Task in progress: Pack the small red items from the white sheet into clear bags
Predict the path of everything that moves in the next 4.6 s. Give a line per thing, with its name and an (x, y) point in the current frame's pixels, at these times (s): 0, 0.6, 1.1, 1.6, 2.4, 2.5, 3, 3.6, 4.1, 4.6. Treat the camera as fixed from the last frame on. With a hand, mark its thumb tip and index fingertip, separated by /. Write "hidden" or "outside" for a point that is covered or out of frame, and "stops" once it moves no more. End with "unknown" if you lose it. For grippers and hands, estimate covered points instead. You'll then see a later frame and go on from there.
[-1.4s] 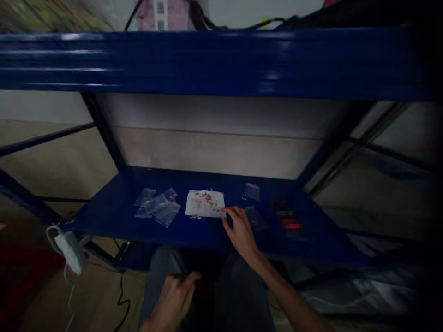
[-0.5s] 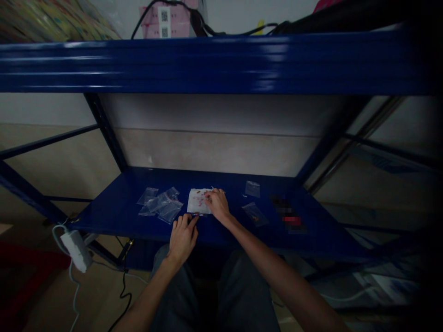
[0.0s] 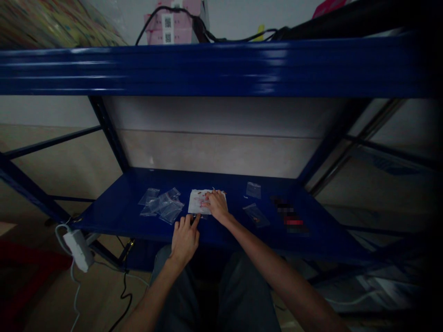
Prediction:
small clear zip bag: (201, 207) (203, 213) (216, 313) (216, 318) outside outside outside outside outside outside
left hand: (195, 228)/(201, 213) (192, 233)/(195, 231) (217, 300)/(213, 303) (217, 307)/(215, 306) (217, 315)/(217, 313) (219, 321)/(219, 317) (220, 319)/(216, 313) (215, 311)/(216, 317) (220, 315)/(218, 317) (216, 309)/(210, 319)
right hand: (203, 203)/(207, 198) (209, 208)/(211, 209) (216, 298)/(219, 292) (216, 304)/(212, 305) (217, 313)/(215, 314) (218, 315)/(216, 316) (216, 310)/(217, 305) (216, 310)/(215, 316) (217, 307)/(216, 313) (213, 317)/(216, 323)

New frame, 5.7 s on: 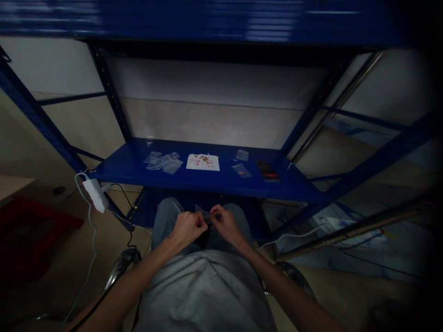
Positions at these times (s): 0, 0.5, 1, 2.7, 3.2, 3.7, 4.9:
small clear zip bag: (206, 216) (208, 204) (209, 205) (197, 203) (195, 204) (194, 202) hidden
left hand: (203, 221)/(202, 225) (201, 206)/(201, 206) (201, 207)/(200, 207) (195, 202)/(202, 198) (193, 201)/(195, 204) (192, 200)/(196, 200) (195, 169)/(199, 163)
right hand: (209, 216)/(210, 214) (217, 208)/(213, 206) (229, 202)/(219, 204) (205, 202)/(199, 206) unknown

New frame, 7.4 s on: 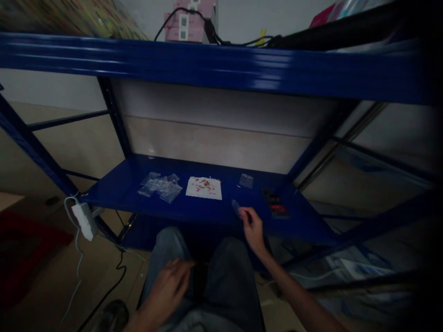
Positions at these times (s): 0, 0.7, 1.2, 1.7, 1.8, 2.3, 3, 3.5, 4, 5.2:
small clear zip bag: (237, 208) (205, 260) (204, 273) (204, 274) (205, 273) (205, 273) (205, 268) (207, 255) (207, 260) (204, 259)
left hand: (188, 274)/(196, 267) (201, 258)/(200, 261) (207, 266)/(206, 271) (208, 274)/(207, 276) (207, 273)/(206, 275) (202, 275)/(203, 278) (201, 274)/(202, 277) (195, 251)/(193, 241) (198, 256)/(199, 251) (200, 263)/(202, 254)
right hand: (241, 212)/(237, 212) (212, 255)/(213, 244) (206, 269)/(207, 270) (206, 271)/(204, 274) (206, 268)/(204, 274) (209, 270)/(207, 276) (209, 269)/(206, 266) (218, 255)/(213, 250) (217, 259)/(211, 247) (217, 251)/(208, 254)

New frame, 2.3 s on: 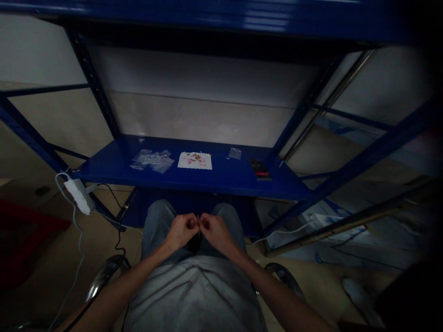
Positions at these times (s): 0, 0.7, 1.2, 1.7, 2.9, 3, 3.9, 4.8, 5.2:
small clear zip bag: (199, 224) (199, 220) (199, 208) (199, 212) (197, 214) (196, 214) (195, 210) (154, 157) hidden
left hand: (196, 226)/(197, 228) (195, 224)/(196, 226) (189, 206)/(187, 200) (191, 208)/(193, 207) (193, 216)/(195, 210) (193, 215)/(195, 208) (193, 212)/(196, 212) (158, 161)/(150, 154) (185, 185)/(187, 172)
right hand: (202, 222)/(201, 227) (202, 221)/(199, 220) (209, 207)/(204, 205) (208, 208)/(203, 203) (209, 209)/(201, 213) (207, 212)/(200, 215) unknown

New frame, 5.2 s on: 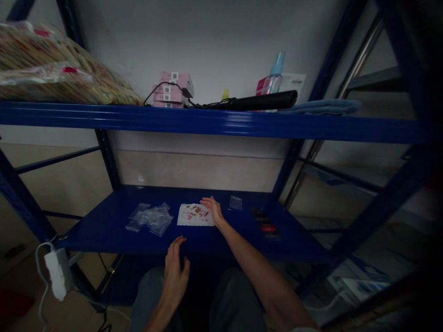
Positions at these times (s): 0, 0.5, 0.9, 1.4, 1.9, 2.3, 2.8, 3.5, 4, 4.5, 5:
small clear zip bag: hidden hidden hidden hidden (162, 210) (162, 210) (160, 205) (198, 318) (191, 303) (186, 292) (181, 281)
left hand: (184, 257)/(185, 239) (200, 234)/(206, 224) (179, 304)/(193, 304) (178, 297)/(187, 298) (183, 299)/(189, 301) (181, 302)/(190, 301) (170, 287)/(178, 286) outside/(206, 324) outside/(201, 330) outside/(201, 327) (196, 283)/(192, 284)
right hand: (212, 196)/(203, 199) (217, 199)/(212, 197) (234, 225)/(229, 222) (211, 204)/(211, 206) (206, 205)/(205, 207) (177, 207)/(179, 209) (171, 207)/(171, 209) outside/(192, 331) outside outside (207, 219)/(206, 219)

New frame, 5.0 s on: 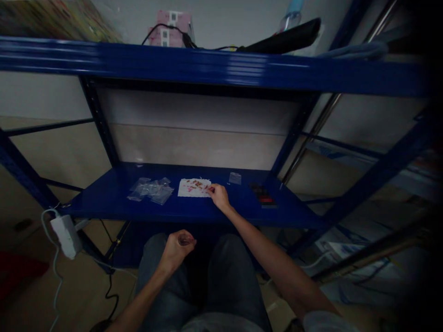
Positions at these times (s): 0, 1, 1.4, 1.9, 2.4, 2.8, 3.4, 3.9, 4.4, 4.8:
small clear zip bag: (184, 241) (186, 236) (183, 238) (181, 247) (181, 248) (181, 248) (183, 254) (181, 252) (179, 249) (178, 246)
left hand: (198, 241)/(195, 242) (194, 236)/(193, 234) (194, 236)/(193, 232) (191, 231)/(190, 231) (195, 238)/(193, 233) (192, 233)/(193, 231) (195, 234)/(196, 234) (194, 235)/(194, 234) (192, 234)/(191, 233) (184, 229)/(187, 225)
right hand: (208, 190)/(207, 190) (182, 231)/(184, 232) (203, 190)/(201, 191) (201, 191)/(201, 192) (181, 228)/(182, 231) (202, 186)/(200, 188) (208, 186)/(207, 185) stops

